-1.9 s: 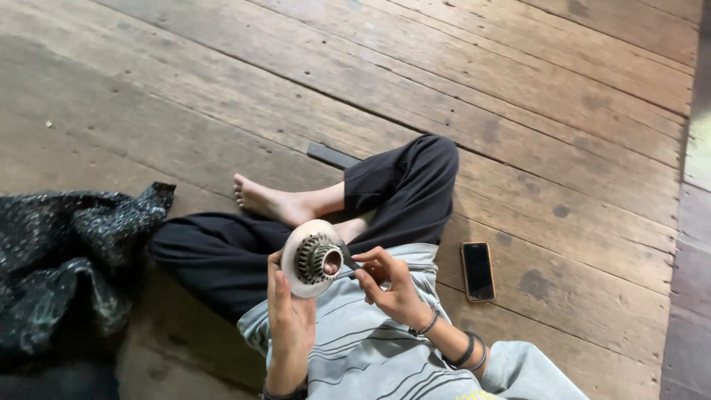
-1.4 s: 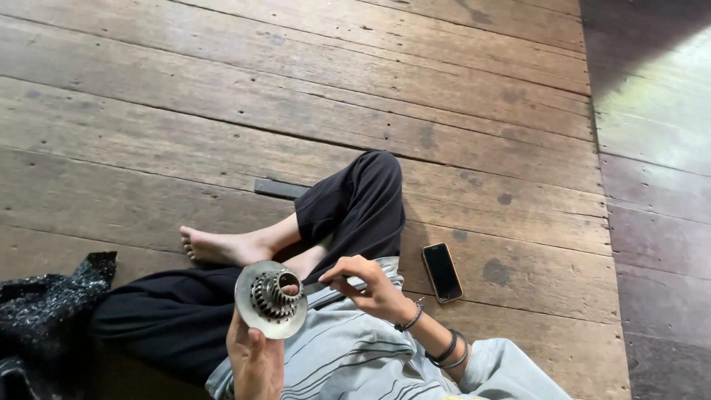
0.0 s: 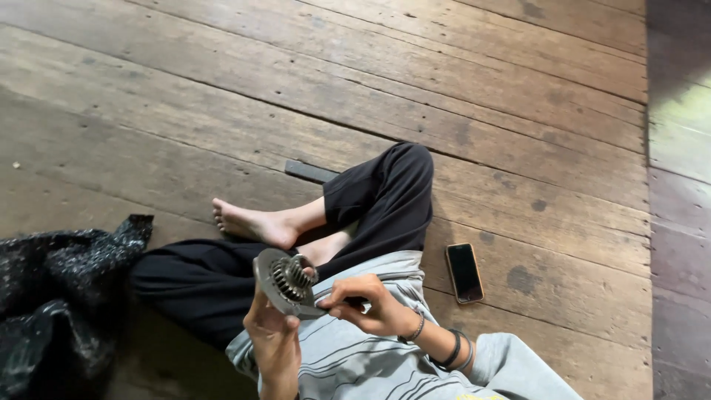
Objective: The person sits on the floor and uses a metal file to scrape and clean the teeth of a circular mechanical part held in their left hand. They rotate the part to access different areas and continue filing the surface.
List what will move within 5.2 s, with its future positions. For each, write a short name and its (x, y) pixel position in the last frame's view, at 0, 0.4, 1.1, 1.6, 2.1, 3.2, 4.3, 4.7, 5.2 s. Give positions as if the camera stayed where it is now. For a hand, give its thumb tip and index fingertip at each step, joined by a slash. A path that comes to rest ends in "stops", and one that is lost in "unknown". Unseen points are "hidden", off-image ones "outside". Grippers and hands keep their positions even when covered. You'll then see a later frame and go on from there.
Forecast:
metal gear with round disc: (288, 282) (283, 277) (285, 288) (269, 297) (270, 296) (260, 294) (273, 297) stops
flat metal file: (331, 308) (326, 300) (321, 300) (316, 323) (310, 309) (303, 324) (317, 320) stops
left hand: (295, 318)/(266, 261) (295, 317)/(263, 266) (312, 328)/(269, 270) (292, 335)/(284, 296) (297, 329)/(247, 274) (287, 331)/(238, 274) (297, 339)/(252, 276) (295, 343)/(255, 276) (296, 336)/(247, 275)
right hand: (328, 312)/(325, 309) (322, 301)/(316, 300) (326, 299)/(318, 291) (321, 321)/(313, 314) (320, 309)/(309, 300) (312, 327)/(299, 318) (317, 323)/(308, 318) (317, 326)/(309, 319) (319, 320)/(312, 313)

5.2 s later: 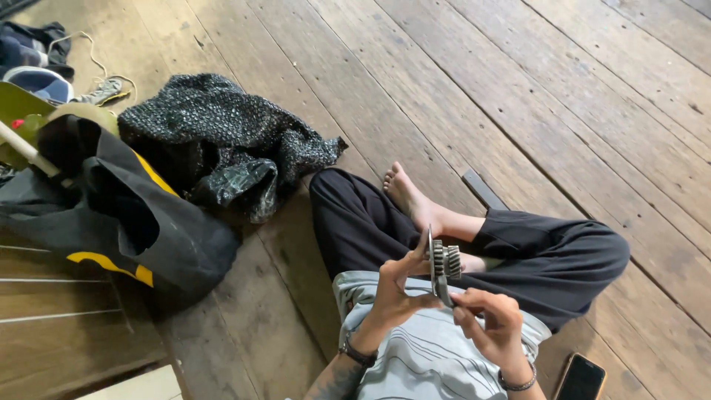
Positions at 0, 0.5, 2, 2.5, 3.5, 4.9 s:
metal gear with round disc: (441, 261) (433, 265) (455, 299) (456, 299) (447, 297) (448, 295)
flat metal file: (453, 304) (456, 291) (495, 265) (495, 266) (496, 269) (496, 276)
left hand: (445, 304)/(432, 232) (428, 302)/(422, 232) (429, 321)/(466, 265) (429, 324)/(468, 266) (430, 295)/(464, 270) (434, 294)/(463, 272)
right hand: (456, 308)/(452, 298) (450, 297)/(447, 290) (485, 274)/(490, 266) (487, 276)/(490, 267) (487, 278)/(494, 270) (463, 297)/(485, 285)

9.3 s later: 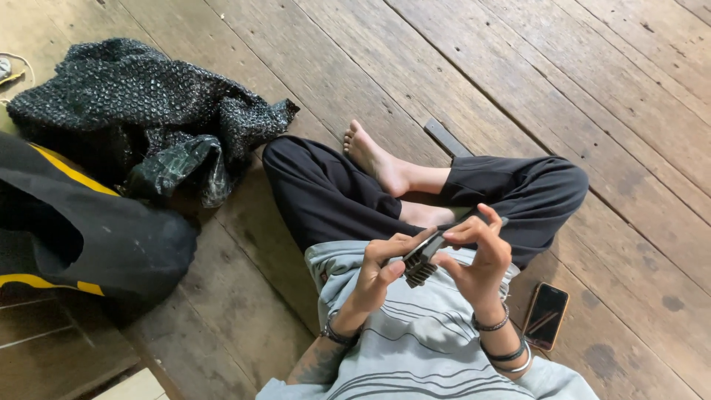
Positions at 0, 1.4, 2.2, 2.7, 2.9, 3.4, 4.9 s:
flat metal file: (460, 232) (470, 224) (458, 238) (468, 225) (477, 224) (461, 234) (475, 224)
left hand: (400, 264)/(431, 232) (396, 267)/(428, 231) (398, 269)/(433, 234) (396, 261)/(430, 229) (404, 264)/(437, 231) (407, 263)/(439, 232) (417, 254)/(436, 228)
right hand: (427, 259)/(447, 241) (437, 247)/(456, 232) (424, 265)/(443, 246) (436, 247)/(455, 233) (445, 248)/(462, 233) (430, 262)/(449, 242) (441, 244)/(453, 233)

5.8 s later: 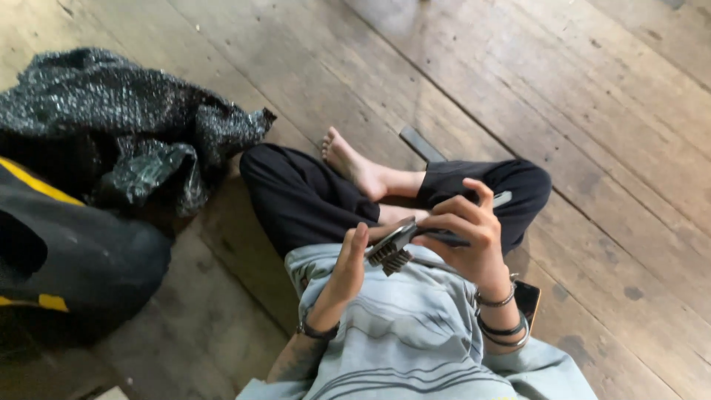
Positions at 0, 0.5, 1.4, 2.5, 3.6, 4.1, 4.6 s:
metal gear with round disc: (391, 247) (374, 242) (379, 225) (373, 224) (381, 232) (387, 232) (403, 259)
flat metal file: (455, 217) (430, 236) (407, 257) (413, 265) (439, 238) (448, 239) (448, 247)
left hand: (365, 223)/(399, 218) (349, 230)/(388, 238) (344, 229)/(373, 209) (314, 250)/(360, 205) (336, 233)/(375, 218) (344, 225)/(392, 219) (380, 243)/(419, 236)
right hand: (408, 238)/(420, 225) (410, 241)/(419, 233) (384, 251)/(397, 253) (392, 263)/(406, 265) (426, 235)/(435, 237) (430, 231)/(441, 234) (427, 245)/(431, 242)

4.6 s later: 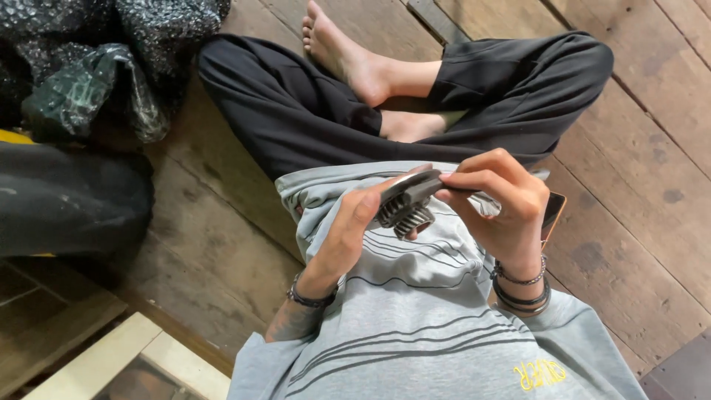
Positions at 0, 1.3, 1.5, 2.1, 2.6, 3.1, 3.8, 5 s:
metal gear with round disc: (405, 207) (410, 210) (406, 208) (416, 187) (420, 192) (409, 196) (403, 187) (401, 186)
flat metal file: (467, 184) (465, 189) (474, 180) (485, 170) (476, 181) (471, 182) (458, 178) (458, 183)
left hand: (374, 189)/(428, 171) (391, 187)/(439, 180) (384, 185)/(428, 176) (393, 161)/(439, 162) (402, 170)/(446, 161) (387, 165)/(433, 185) (378, 162)/(416, 191) (368, 162)/(411, 194)
right hand: (438, 182)/(445, 178) (430, 192)/(439, 189) (441, 184)/(451, 180) (449, 172)/(457, 166) (457, 179)/(464, 177) (455, 174)/(460, 171) (440, 173)/(447, 171) (437, 178)/(440, 169)

